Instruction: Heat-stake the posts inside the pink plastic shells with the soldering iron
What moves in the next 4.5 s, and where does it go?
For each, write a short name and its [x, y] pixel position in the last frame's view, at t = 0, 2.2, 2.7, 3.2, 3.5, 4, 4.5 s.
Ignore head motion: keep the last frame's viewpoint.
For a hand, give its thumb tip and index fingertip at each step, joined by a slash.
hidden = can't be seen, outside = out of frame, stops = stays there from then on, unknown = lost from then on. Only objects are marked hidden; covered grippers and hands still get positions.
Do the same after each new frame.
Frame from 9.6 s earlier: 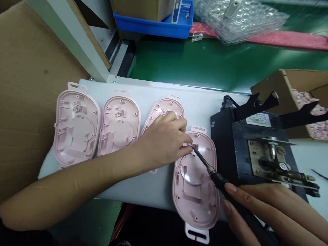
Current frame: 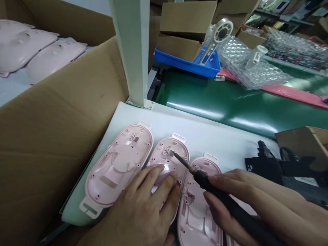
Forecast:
black soldering iron: [215, 191] hidden hidden [213, 196] outside [176, 176] [170, 176]
pink oval plastic shell: [119, 165] [119, 165] [119, 165] [119, 165] [119, 165] [124, 161] [125, 162]
pink oval plastic shell: [165, 174] [166, 172] [167, 173] [168, 173] [157, 188] stops
left hand: [179, 226]/[179, 185] [174, 208]/[179, 187] [175, 209]/[179, 188] [177, 218]/[182, 189] [154, 229]/[146, 174] [120, 191]/[126, 164] [120, 189]/[126, 163]

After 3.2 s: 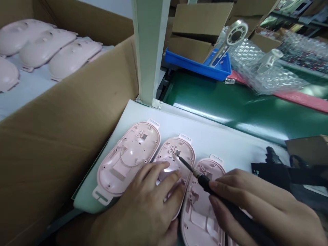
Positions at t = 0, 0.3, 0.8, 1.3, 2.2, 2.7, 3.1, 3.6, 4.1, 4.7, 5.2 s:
black soldering iron: [218, 194] [262, 239] [183, 172] [177, 171] [171, 170] [168, 167] [167, 170] [170, 169] hidden outside outside
pink oval plastic shell: [129, 157] [129, 157] [130, 156] [131, 157] [131, 156] [131, 157] [131, 157] [131, 158] [128, 153] [168, 170] [165, 170]
pink oval plastic shell: [172, 171] [162, 184] [162, 184] [162, 184] [162, 184] [162, 184] [162, 184] [162, 184] [162, 184] hidden hidden
pink oval plastic shell: [242, 222] [242, 222] [242, 222] [242, 222] [242, 222] [242, 222] [242, 222] [242, 222] [242, 222] [242, 222] [215, 189]
left hand: [180, 213]/[187, 186] [160, 219]/[154, 169] [127, 184]/[134, 159] [127, 182]/[133, 158] [128, 181]/[133, 158] [127, 183]/[133, 160] [127, 182]/[133, 159] [127, 183]/[133, 159] [124, 179]/[130, 158] [175, 205]/[168, 172] [167, 213]/[166, 172]
right hand: [223, 193]/[220, 194] [222, 209]/[224, 195] [161, 164]/[160, 161] [160, 164]/[159, 160] [157, 167]/[155, 163] [157, 167]/[157, 161] [157, 168]/[155, 163] [157, 165]/[155, 161] outside unknown

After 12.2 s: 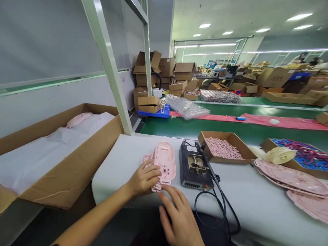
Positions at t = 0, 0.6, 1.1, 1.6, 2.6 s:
pink oval plastic shell: [165, 161] [163, 158] [171, 159] [191, 163] [198, 157]
pink oval plastic shell: [149, 166] [135, 161] stops
pink oval plastic shell: [162, 168] [155, 160] [158, 159] [117, 145] [122, 152]
pink oval plastic shell: [159, 174] [153, 173] [153, 173] [153, 173] [168, 176]
left hand: [161, 182]/[157, 183] [128, 172]/[133, 170] [161, 176]/[165, 176] [133, 137]/[131, 143] [158, 179]/[161, 178]
right hand: [166, 205]/[159, 193] [162, 174]/[164, 166] [178, 189]/[177, 176] [194, 199]/[196, 185] [203, 195]/[201, 182]

